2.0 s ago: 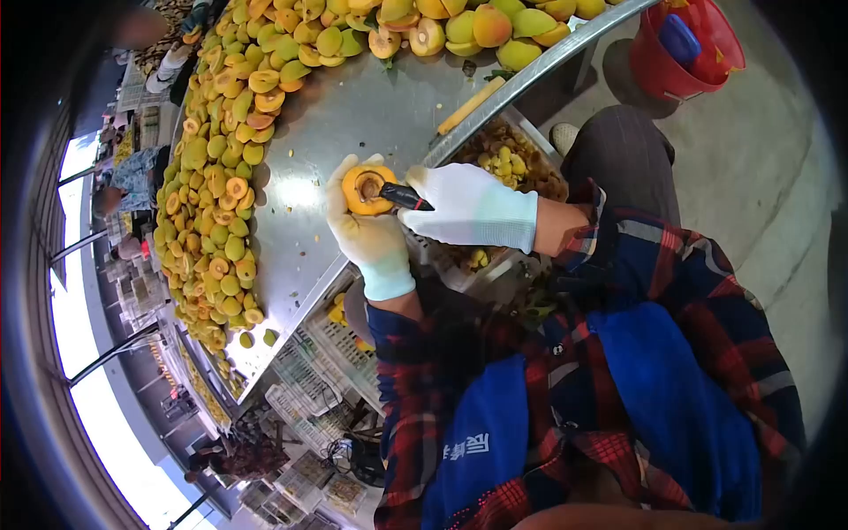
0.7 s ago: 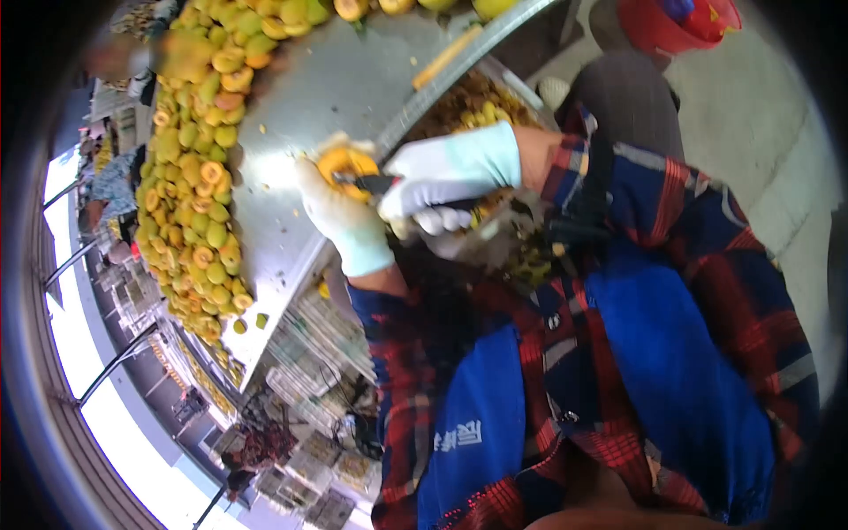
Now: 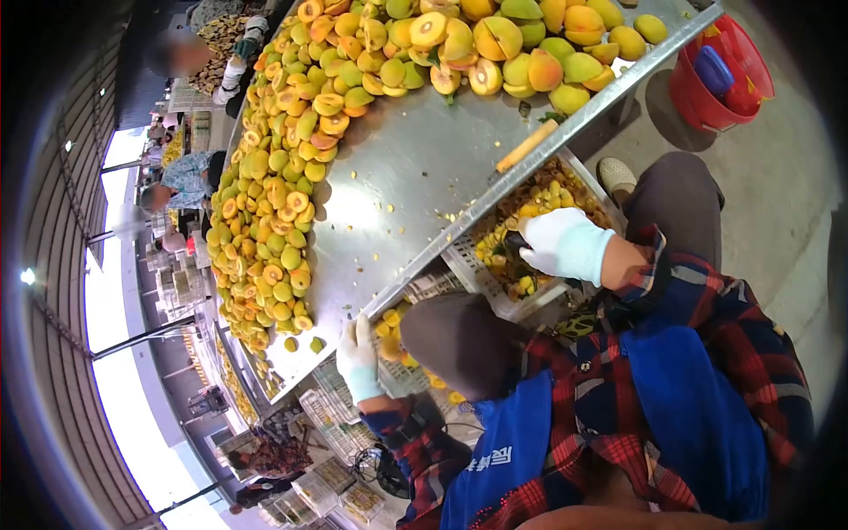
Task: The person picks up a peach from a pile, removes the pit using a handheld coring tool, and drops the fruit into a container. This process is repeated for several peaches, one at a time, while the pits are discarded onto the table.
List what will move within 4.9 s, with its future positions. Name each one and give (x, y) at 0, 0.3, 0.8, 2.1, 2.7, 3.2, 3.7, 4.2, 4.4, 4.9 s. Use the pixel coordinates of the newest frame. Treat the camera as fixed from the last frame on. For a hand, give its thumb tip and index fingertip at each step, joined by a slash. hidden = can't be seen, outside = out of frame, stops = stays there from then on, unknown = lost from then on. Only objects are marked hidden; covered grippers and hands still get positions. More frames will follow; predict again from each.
black-handled coring tool: (514, 244) (504, 236) (499, 246) (469, 267) (497, 273) (505, 277) (484, 260) (463, 237) (464, 239) (475, 245)
yellow peach half: hidden hidden (335, 136) (447, 255) (406, 241) hidden hidden hidden hidden hidden
yellow peach half: hidden hidden (327, 109) (327, 109) (327, 109) (327, 109) (334, 125) (414, 231) (430, 231) (448, 239)
left hand: (362, 315)/(355, 313) (339, 193)/(322, 186) (336, 135)/(323, 136) (405, 231)/(449, 224) (363, 247)/(390, 218) (336, 248)/(314, 238) (343, 126)/(326, 114) (378, 231)/(405, 196) (403, 238)/(415, 201) (429, 221)/(448, 215)
right hand: (533, 257)/(545, 246) (514, 247)/(528, 238) (510, 258)/(516, 242) (475, 289)/(491, 311) (509, 292)/(521, 276) (515, 290)/(525, 272) (495, 275)/(506, 255) (466, 256)/(482, 243) (464, 258)/(477, 246) (488, 257)/(492, 239)

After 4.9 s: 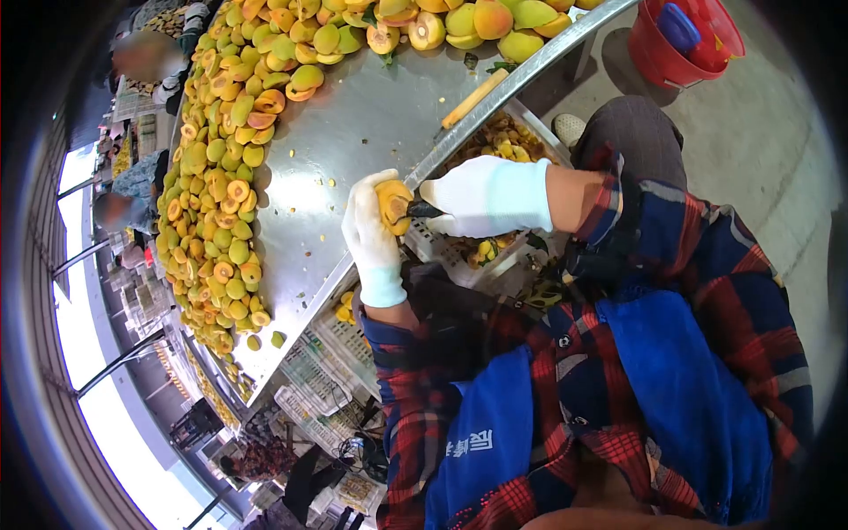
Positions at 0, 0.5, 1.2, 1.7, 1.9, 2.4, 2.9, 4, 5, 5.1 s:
black-handled coring tool: (423, 209) (412, 215) (401, 241) (427, 263) (453, 232) (446, 202) (446, 209) (413, 208) (431, 220) (428, 221)
yellow peach half: (392, 207) (386, 204) (374, 218) (327, 233) (313, 322) hidden hidden hidden hidden hidden
red-blushed peach half: hidden hidden hidden hidden hidden (305, 76) (306, 124) (379, 200) (396, 223) (394, 221)
left hand: (368, 188)/(390, 179) (333, 190)/(379, 173) (315, 221)/(370, 185) (286, 250)/(320, 213) (286, 321)/(295, 307) (316, 93)/(278, 76) (313, 117)/(292, 109) (328, 215)/(362, 173) (361, 204)/(384, 194) (359, 203)/(382, 192)
right hand: (439, 222)/(441, 202) (416, 239)/(442, 237) (410, 264)/(438, 286) (435, 284)/(440, 257) (460, 250)/(476, 257) (441, 225)/(457, 244) (449, 236)/(463, 240) (417, 226)/(429, 203) (440, 240)/(452, 214) (438, 243)/(448, 212)

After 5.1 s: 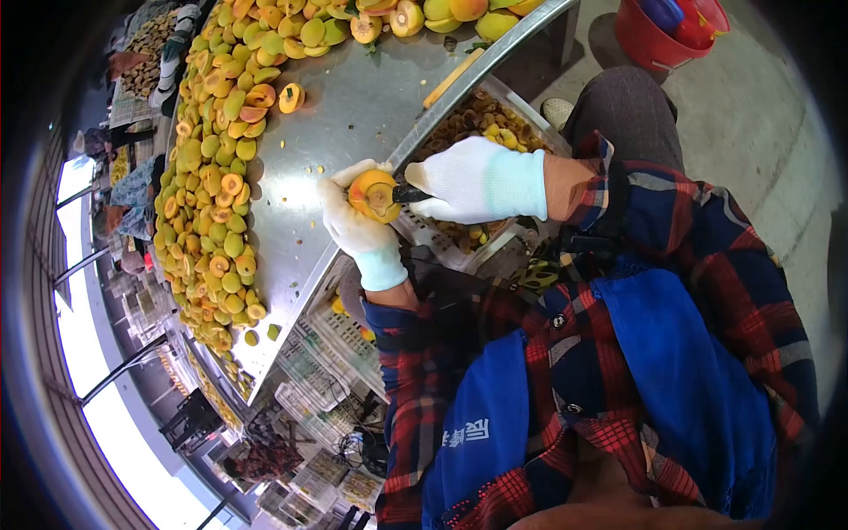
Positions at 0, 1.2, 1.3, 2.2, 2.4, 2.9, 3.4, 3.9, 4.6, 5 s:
black-handled coring tool: (408, 193) (391, 192) (391, 199) (383, 197) (382, 199) (387, 209) (383, 245) (420, 224) (457, 202) (428, 212)
red-blushed peach half: (375, 195) (362, 181) (358, 188) (356, 184) (358, 190) (364, 194) (360, 211) (318, 276) hidden hidden
left hand: (340, 178)/(364, 168) (322, 181)/(340, 159) (308, 184)/(345, 160) (298, 194)/(340, 158) (301, 180)/(353, 157) (306, 189)/(355, 163) (303, 213)/(348, 179) (275, 292)/(303, 251) (299, 302)/(290, 300) (276, 117)/(260, 126)
right hand: (419, 214)/(429, 185) (391, 211)/(410, 226) (392, 217)/(414, 219) (391, 218)/(418, 221) (390, 224)/(420, 235) (393, 226)/(416, 252) (386, 257)/(411, 282) (418, 243)/(432, 217) (469, 212)/(481, 196) (433, 222)/(447, 203)

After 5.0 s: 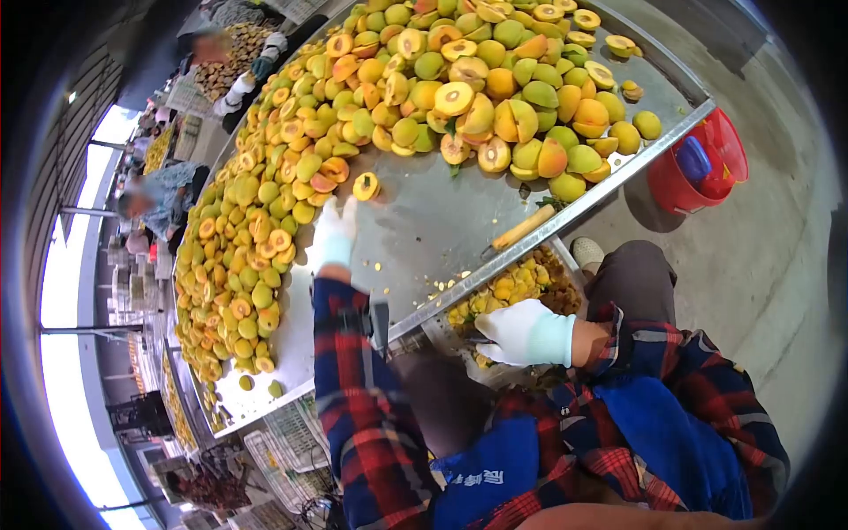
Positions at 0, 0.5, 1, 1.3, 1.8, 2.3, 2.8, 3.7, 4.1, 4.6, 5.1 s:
black-handled coring tool: (480, 341) (471, 295) (463, 307) (469, 314) (467, 329) (472, 352) (481, 336) (461, 307) (452, 299) (458, 298) (451, 290)
peach half with leaf scrap: (366, 187) (395, 217) (440, 298) (450, 303) (448, 313) (393, 310) hidden hidden hidden hidden hidden
large yellow peach half: hidden hidden hidden hidden hidden hidden hidden (370, 243) (423, 285) (432, 292) (427, 275)
left hand: (354, 204)/(332, 202) (397, 205)/(393, 204) (401, 285)/(435, 271) (418, 277)/(445, 282) (408, 290)/(445, 283) (353, 307)/(388, 286) (327, 257)/(298, 250) (338, 233)/(372, 227) (379, 273)/(421, 257) (397, 268)/(429, 271) (404, 285)/(401, 250)
right hand: (484, 351)/(495, 335) (477, 314)/(488, 300) (467, 323)/(477, 308) (474, 331)/(489, 325) (473, 346)/(487, 366) (487, 362)/(487, 343) (488, 349)/(500, 333) (464, 326)/(475, 309) (455, 315)/(463, 300) (461, 313)/(472, 294) (448, 308)/(459, 326)

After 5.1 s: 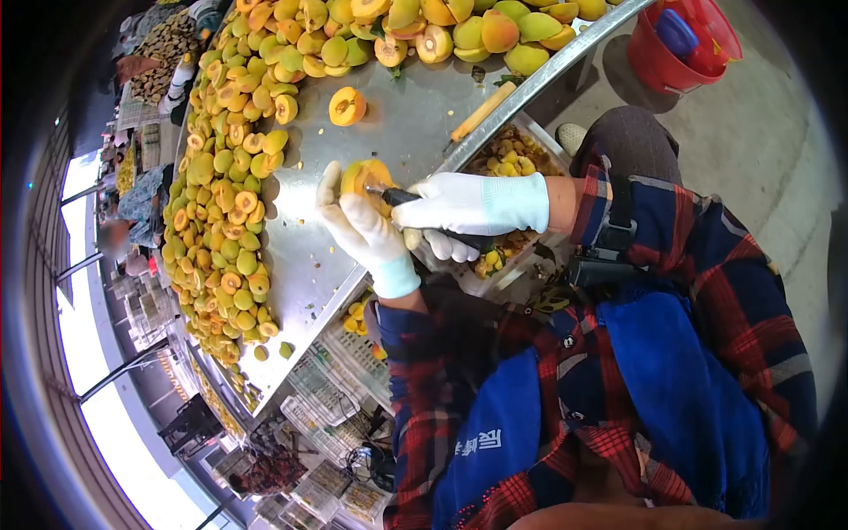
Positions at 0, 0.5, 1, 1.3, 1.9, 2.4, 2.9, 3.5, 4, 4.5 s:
black-handled coring tool: (400, 197) (402, 230) (411, 252) (419, 241) (434, 222) (407, 219) (412, 224) (411, 220) (408, 220) (425, 220)
large yellow peach half: (367, 187) (378, 212) (375, 216) (321, 325) hidden hidden hidden hidden hidden hidden
orange peach half: (384, 201) (384, 201) (384, 201) (384, 201) (362, 193) (374, 218) (377, 227) (375, 222) (375, 217) (396, 217)
left hand: (335, 204)/(336, 168) (320, 206)/(366, 178) (315, 228)/(355, 190) (280, 313)/(302, 298) (340, 189)/(358, 174) (336, 219)/(356, 185) (323, 228)/(371, 199) (338, 226)/(348, 199) (335, 223)/(357, 181) (344, 200)/(393, 182)
right hand: (400, 219)/(421, 237) (408, 249)/(437, 276) (419, 277)/(436, 284) (501, 249)/(501, 231) (444, 241)/(456, 218) (411, 238)/(425, 220) (418, 245)/(441, 245) (421, 240)/(439, 231) (410, 235)/(439, 259) (431, 236)/(454, 237)

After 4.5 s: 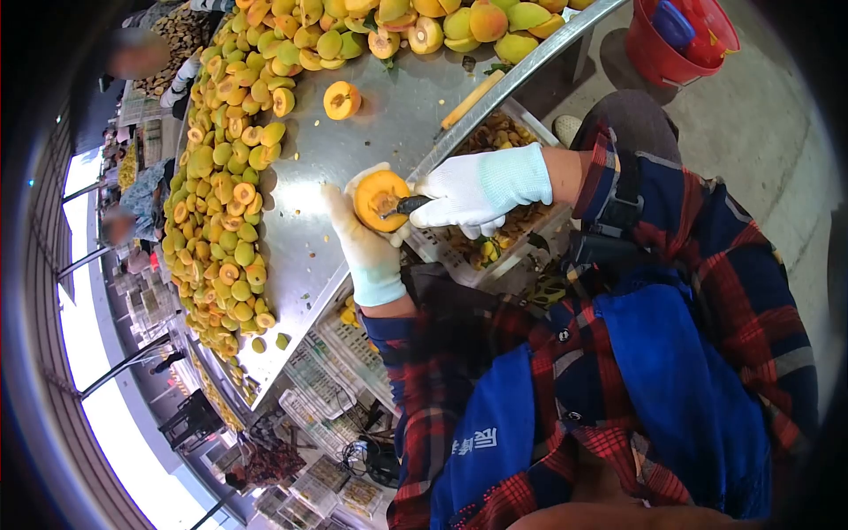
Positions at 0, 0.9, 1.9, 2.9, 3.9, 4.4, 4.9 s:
black-handled coring tool: (412, 204) hidden (409, 102) (414, 206) (419, 204) (413, 214) (411, 220)
orange peach half: (383, 200) (314, 248) hidden hidden hidden hidden hidden
orange peach half: (342, 99) (342, 99) (366, 144) (381, 199) stops
left hand: (333, 185)/(383, 168) (280, 258)/(301, 228) (341, 130)/(356, 117) (338, 208)/(363, 178) (369, 193)/(368, 188) (349, 193)/(372, 187) (342, 198)/(365, 190)
right hand: (417, 219)/(442, 221) (471, 241)/(483, 222) (407, 128)/(422, 116) (415, 223)/(428, 205) (434, 225)/(452, 229) (424, 231)/(446, 234) (424, 249)/(444, 257)

